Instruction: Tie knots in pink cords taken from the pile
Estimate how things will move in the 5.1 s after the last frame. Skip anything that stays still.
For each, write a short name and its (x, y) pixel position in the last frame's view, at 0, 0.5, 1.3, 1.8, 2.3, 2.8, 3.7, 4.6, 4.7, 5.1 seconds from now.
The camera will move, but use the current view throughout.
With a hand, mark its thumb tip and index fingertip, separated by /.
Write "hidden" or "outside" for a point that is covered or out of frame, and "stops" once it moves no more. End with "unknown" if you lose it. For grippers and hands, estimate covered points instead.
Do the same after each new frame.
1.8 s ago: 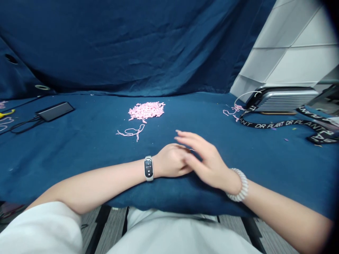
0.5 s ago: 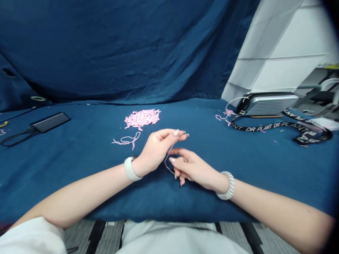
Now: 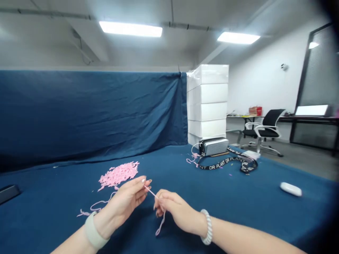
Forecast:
pink cord: (160, 202) (146, 217) (148, 210) (157, 201) (157, 202) (159, 208) (150, 183) (154, 199) (154, 195) (157, 193)
left hand: (147, 181)/(148, 177) (137, 171)/(137, 169) (148, 186)/(145, 195) (152, 214)/(145, 222) (143, 201)/(140, 214) (147, 218)/(141, 228) (142, 188)/(143, 190) (147, 191)/(148, 191) (145, 189)/(147, 189) (146, 193)/(146, 195)
right hand: (158, 204)/(158, 214) outside/(158, 239) (157, 215)/(162, 221) (168, 179)/(169, 184) (170, 180)/(174, 186) (171, 185)/(174, 188) (162, 173)/(163, 170) (160, 192)/(161, 180) (161, 188)/(162, 178) (165, 175)/(167, 178)

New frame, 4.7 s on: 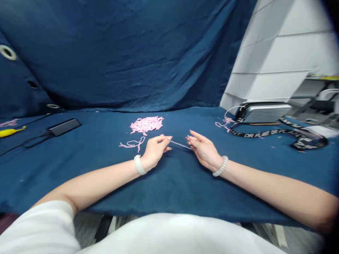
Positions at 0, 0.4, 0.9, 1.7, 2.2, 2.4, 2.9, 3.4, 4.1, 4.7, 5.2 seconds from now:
pink cord: (180, 145) (183, 144) (180, 160) (172, 163) (178, 161) stops
left hand: (172, 137)/(173, 139) (173, 141)/(172, 143) (179, 151)/(178, 149) (172, 135)/(169, 136) (182, 150)/(180, 146) (182, 148)/(181, 150) (178, 146)/(178, 148) (178, 146)/(179, 146) (179, 147)/(182, 150) (181, 149)/(181, 151) (179, 147)/(177, 151)
right hand: (187, 141)/(188, 133) (194, 129)/(195, 133) (178, 147)/(178, 148) (184, 140)/(184, 149) (184, 139)/(185, 147) (181, 139)/(181, 145) (179, 143)/(177, 141) (179, 146)/(175, 136) (176, 147)/(171, 141) (175, 148)/(171, 141) (179, 141)/(173, 141)

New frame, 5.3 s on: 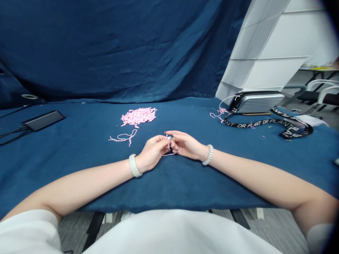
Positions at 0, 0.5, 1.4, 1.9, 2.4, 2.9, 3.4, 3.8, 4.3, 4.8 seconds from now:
pink cord: (169, 153) (168, 154) (166, 147) (166, 148) (167, 144) (168, 147) (171, 151) (172, 151) (172, 151) (172, 147)
left hand: (170, 139)/(169, 142) (169, 136)/(168, 141) (169, 133)/(165, 139) (169, 133)/(165, 139) (163, 127)/(164, 133) (161, 126)/(160, 132) (168, 135)/(167, 143) (171, 137)/(169, 143) (172, 139)/(171, 146) (175, 142)/(171, 149)
right hand: (172, 135)/(166, 133) (171, 145)/(165, 134) (166, 147)/(161, 152) (165, 147)/(160, 154) (166, 143)/(168, 154) (172, 144)/(173, 152) (173, 144)/(183, 149) (177, 144)/(178, 147) (176, 140)/(176, 144) (173, 143)/(172, 145)

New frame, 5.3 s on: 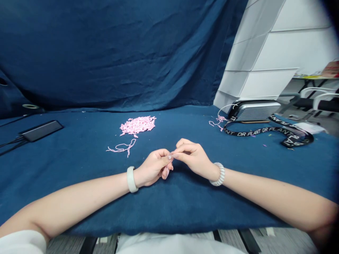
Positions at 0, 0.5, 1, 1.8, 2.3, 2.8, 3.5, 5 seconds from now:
right hand: (171, 156)/(171, 157) (172, 156)/(165, 156) (172, 151)/(173, 157) (175, 145)/(172, 150) (173, 153)/(169, 155) (172, 152)/(173, 155) (174, 149)/(169, 149) (175, 149)/(177, 155)

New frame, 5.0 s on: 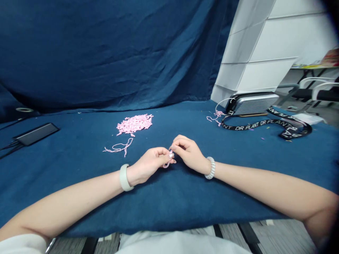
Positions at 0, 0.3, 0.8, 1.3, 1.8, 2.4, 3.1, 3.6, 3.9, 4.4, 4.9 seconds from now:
pink cord: (169, 159) (172, 151) (172, 148) (173, 155) (170, 150) (167, 150) (169, 156) (170, 157) (170, 154) (169, 151) (167, 151)
left hand: (174, 154)/(170, 160) (175, 158)/(174, 159) (173, 156)/(170, 159) (171, 166)/(173, 166) (171, 160)/(172, 157) (167, 146)/(168, 149) (173, 158)/(172, 158) (173, 157)/(169, 158) (172, 155)/(169, 156) (169, 150)/(167, 151) (168, 149)/(166, 151)
right hand: (171, 147)/(173, 153) (173, 142)/(174, 148) (175, 138)/(174, 144) (171, 141)/(175, 149) (168, 147)/(172, 152) (169, 145)/(173, 151) (168, 152)/(170, 156) (166, 148)/(172, 158) (167, 152)/(172, 158) (169, 150)/(173, 154) (170, 150)/(171, 153)

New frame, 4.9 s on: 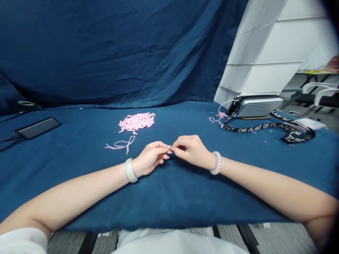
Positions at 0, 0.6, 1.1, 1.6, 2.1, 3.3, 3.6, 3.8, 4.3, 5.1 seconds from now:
pink cord: (171, 150) (169, 151) (172, 153) (173, 154) (174, 157) (173, 145) stops
right hand: (174, 149)/(174, 152) (175, 149)/(172, 150) (174, 154)/(171, 155) (175, 155)/(173, 157) (176, 158)/(178, 158) (173, 145)/(171, 147) stops

